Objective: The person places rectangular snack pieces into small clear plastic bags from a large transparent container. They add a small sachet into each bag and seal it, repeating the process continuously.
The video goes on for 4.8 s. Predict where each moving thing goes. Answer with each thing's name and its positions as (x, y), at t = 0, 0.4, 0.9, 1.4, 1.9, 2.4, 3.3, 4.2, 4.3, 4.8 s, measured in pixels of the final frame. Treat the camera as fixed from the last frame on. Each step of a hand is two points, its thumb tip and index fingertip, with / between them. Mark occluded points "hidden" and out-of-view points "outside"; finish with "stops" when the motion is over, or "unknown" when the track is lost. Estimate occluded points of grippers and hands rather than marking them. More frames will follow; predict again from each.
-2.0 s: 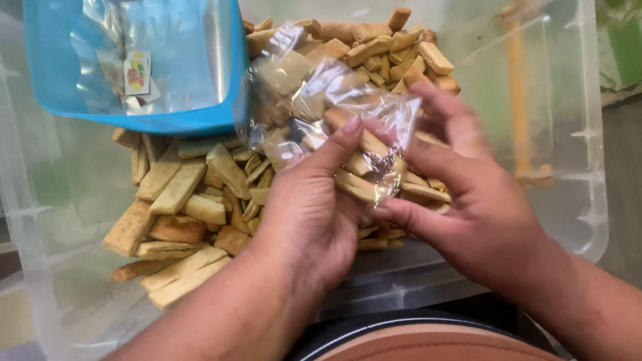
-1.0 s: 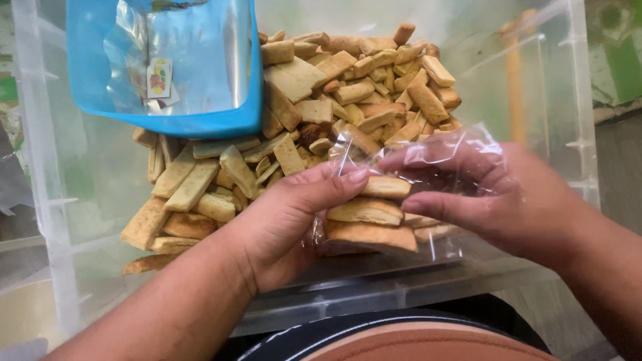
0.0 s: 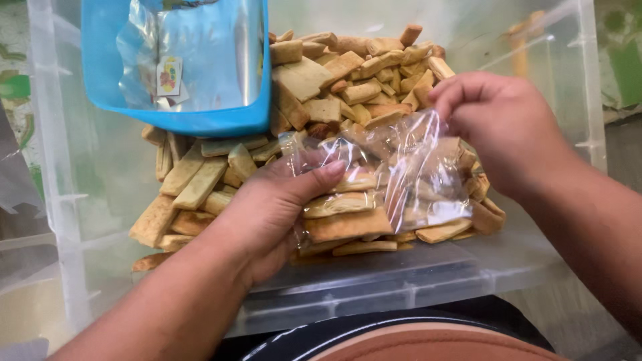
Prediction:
clear plastic bag with snack pieces: (376, 186) (392, 212) (397, 200) (366, 171) (376, 180) (376, 191) (380, 206) (371, 211) stops
pale rectangular snack piece: hidden hidden (395, 78) (469, 92) (449, 159) (405, 168) (358, 182) (352, 185) (352, 185) (360, 182)
left hand: (344, 164)/(349, 163) (363, 195)/(357, 177) (367, 183)/(360, 162) (324, 144)/(343, 148) (335, 148)/(362, 159) (351, 163)/(365, 161) (355, 172)/(373, 181) (348, 175)/(368, 185) (350, 176)/(368, 186) (355, 184)/(373, 184)
right hand: (446, 114)/(435, 112) (414, 91)/(393, 25) (419, 81)/(401, 53) (490, 92)/(469, 83) (464, 176)/(456, 148) (439, 177)/(434, 156) (398, 197)/(371, 172) (392, 196)/(369, 180) (392, 197)/(368, 180) (397, 186)/(371, 175)

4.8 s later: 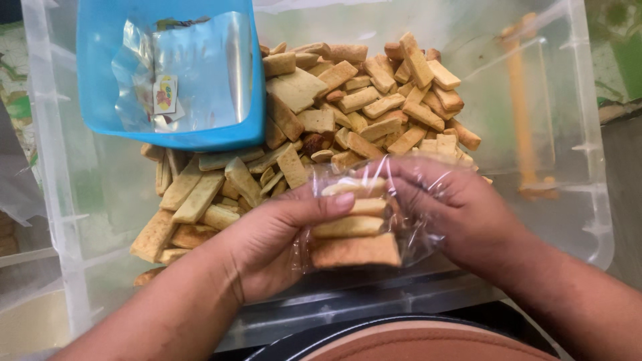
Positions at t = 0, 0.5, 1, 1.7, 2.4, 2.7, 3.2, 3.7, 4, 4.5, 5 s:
clear plastic bag with snack pieces: (369, 214) (369, 210) (369, 211) (373, 210) (371, 203) (370, 199) (360, 202) (358, 197) (354, 195) (358, 201) (362, 201)
pale rectangular snack piece: (354, 188) (353, 183) (349, 186) (350, 185) (351, 178) (348, 170) (335, 173) (330, 166) (326, 162) (335, 169) (339, 175)
left hand: (348, 191)/(368, 189) (338, 185)/(364, 179) (340, 179)/(362, 178) (333, 172)/(361, 178) (343, 188)/(364, 172) (331, 172)/(351, 166) (338, 177)/(340, 158) (329, 170)/(333, 154) (326, 166)/(334, 149) (317, 156)/(332, 154) (319, 157)/(342, 160)
right hand: (392, 190)/(365, 179) (395, 186)/(370, 173) (381, 215)/(358, 174) (382, 213)/(358, 178) (390, 194)/(368, 168) (388, 196)/(371, 169) (368, 246)/(380, 222) (374, 242)/(365, 219) (370, 239)/(372, 214) (368, 252)/(370, 218) (391, 195)/(364, 158)

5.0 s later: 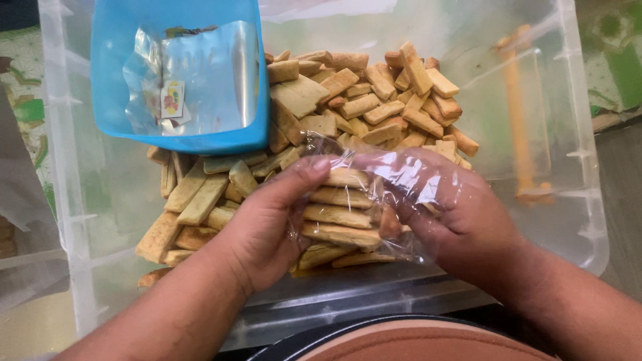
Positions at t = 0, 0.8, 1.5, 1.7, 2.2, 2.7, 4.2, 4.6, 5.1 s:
clear plastic bag with snack pieces: (363, 204) (368, 215) (365, 231) (364, 237) (371, 205) (367, 208) (375, 220) (375, 219) (369, 208)
pale rectangular snack piece: (341, 178) (340, 199) (339, 217) (336, 219) (354, 186) (343, 187) (344, 206) (344, 208) (340, 196)
left hand: (321, 160)/(344, 164) (329, 174)/(333, 172) (336, 175)/(340, 181) (337, 171)/(341, 179) (333, 174)/(363, 179) (337, 182)/(358, 181) (345, 194)/(353, 195) (348, 199)/(349, 197) (337, 186)/(349, 181)
right hand: (392, 198)/(366, 162) (402, 217)/(353, 184) (394, 229)/(345, 198) (400, 241)/(343, 202) (403, 218)/(358, 171) (398, 217)/(357, 174) (426, 131)/(429, 77) (408, 120)/(422, 78) (410, 106)/(417, 83)

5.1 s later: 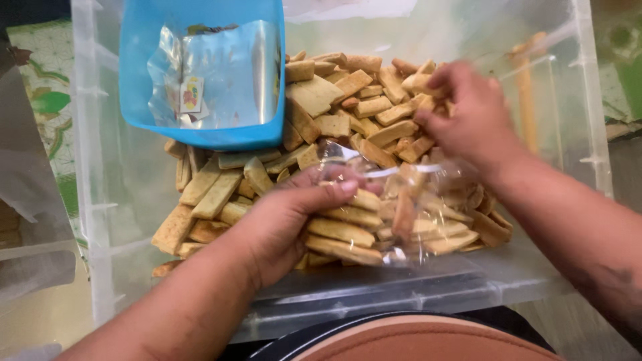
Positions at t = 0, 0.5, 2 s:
clear plastic bag with snack pieces: (381, 209) (360, 173) (377, 200)
pale rectangular snack piece: (353, 196) (325, 165) (349, 188)
long golden snack piece: (424, 105) (483, 125) (385, 174)
left hand: (351, 186)/(361, 182) (313, 153)/(337, 154) (336, 169)/(360, 166)
right hand: (421, 110)/(429, 87) (497, 148)/(472, 136) (423, 191)/(408, 160)

